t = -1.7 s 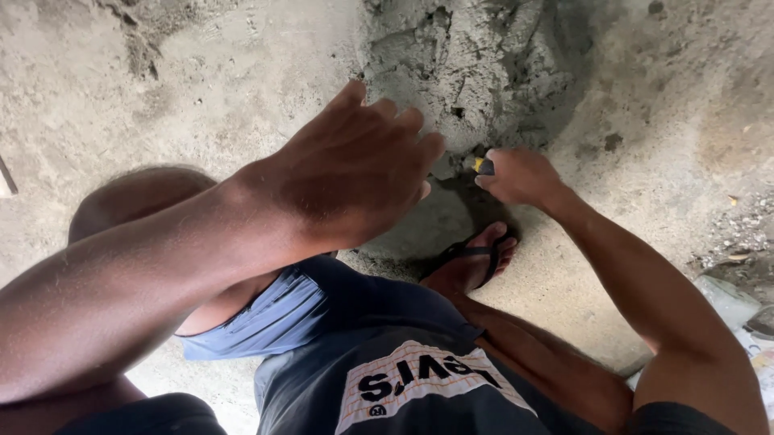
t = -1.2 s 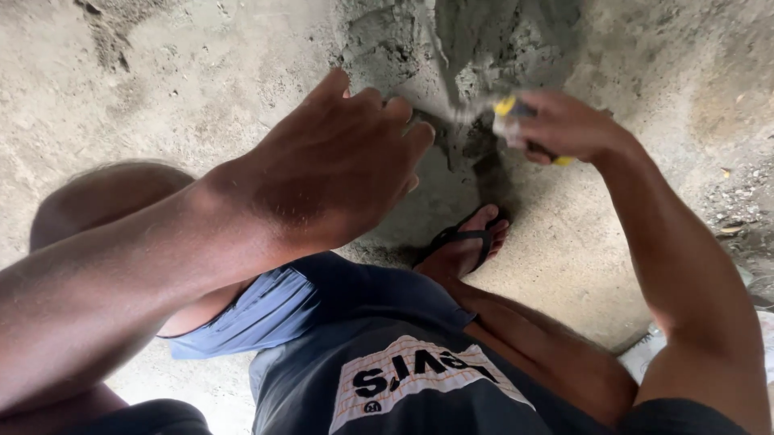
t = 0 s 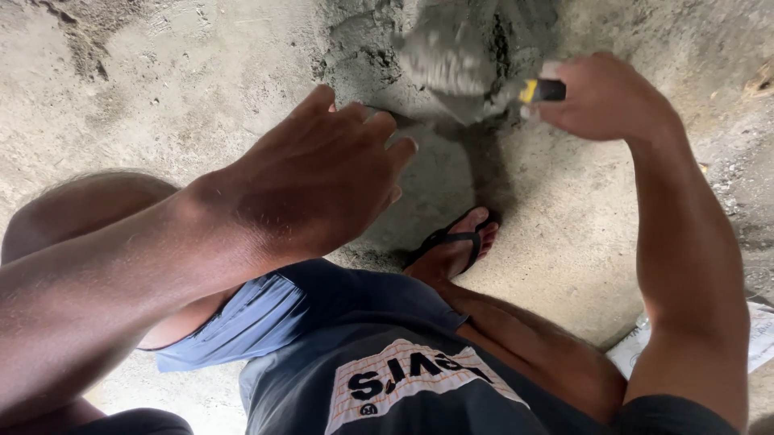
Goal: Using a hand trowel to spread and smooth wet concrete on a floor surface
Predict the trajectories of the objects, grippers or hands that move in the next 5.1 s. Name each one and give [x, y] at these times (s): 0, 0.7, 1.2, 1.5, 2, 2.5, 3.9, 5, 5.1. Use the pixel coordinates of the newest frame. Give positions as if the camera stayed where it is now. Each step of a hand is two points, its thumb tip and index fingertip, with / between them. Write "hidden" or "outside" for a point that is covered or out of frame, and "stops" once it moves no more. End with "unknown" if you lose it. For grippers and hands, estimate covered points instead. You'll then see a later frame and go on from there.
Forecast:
hand trowel with yellow and black handle: [490, 97] [382, 188] [383, 65] [420, 26] [307, 194] hidden outside [518, 94] [509, 76]
left hand: [397, 186]/[388, 168] [351, 163]/[348, 147] [344, 146]/[332, 123] [298, 105]/[275, 71] [276, 50]/[261, 80] [292, 92]/[244, 73] [297, 163]/[268, 135] [274, 146]/[247, 119] [281, 161]/[247, 143]
right hand: [524, 107]/[550, 110] [378, 197]/[378, 173] [403, 105]/[398, 111] [442, 79]/[433, 81] [302, 171]/[309, 162] [297, 83]/[320, 85] outside/[539, 7] [510, 124]/[509, 127] [502, 107]/[500, 115]

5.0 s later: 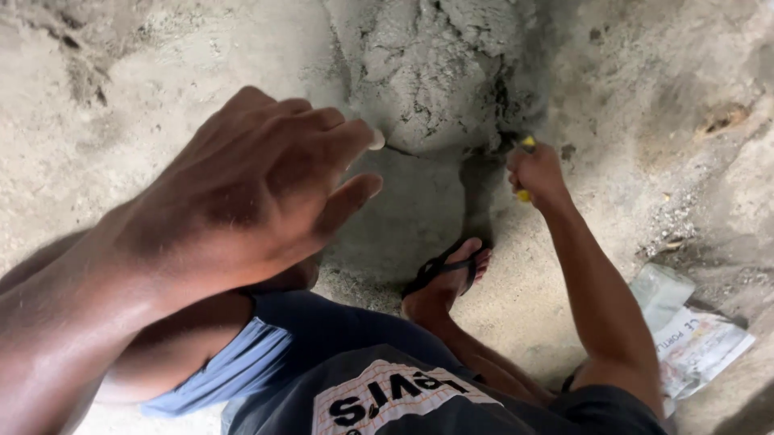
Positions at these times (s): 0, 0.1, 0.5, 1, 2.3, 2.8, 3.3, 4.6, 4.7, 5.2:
hand trowel with yellow and black handle: [521, 137] [518, 122] [489, 49] [547, 177] [559, 106] [512, 134] [515, 124] [454, 162] [456, 156] [486, 96]
left hand: [366, 193]/[345, 170] [375, 207]/[349, 191] [407, 232]/[353, 218] [386, 195]/[366, 182] [391, 231]/[351, 234] [377, 242]/[371, 195] [391, 224]/[390, 185] [348, 262]/[343, 214] [344, 261]/[337, 223] [352, 253]/[348, 204]
right hand: [514, 161]/[514, 165] [511, 148]/[511, 155] [493, 93]/[514, 62] [525, 206]/[519, 210] [567, 141]/[579, 153] [529, 155]/[541, 155] [559, 141]/[576, 142] [467, 186]/[479, 186] [482, 179]/[493, 183] [507, 115]/[501, 132]

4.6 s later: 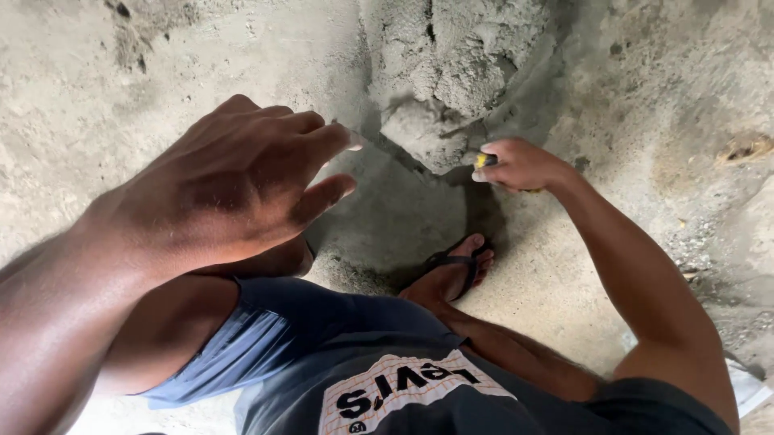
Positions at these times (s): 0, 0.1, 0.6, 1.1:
hand trowel with yellow and black handle: [466, 151] [468, 142] [498, 71] [456, 207]
left hand: [343, 195]/[344, 151] [339, 193]/[337, 156] [348, 189]/[351, 144] [348, 173]/[338, 145]
right hand: [475, 176]/[488, 178] [490, 167]/[501, 173] [516, 91]/[509, 109] [484, 215]/[487, 215]

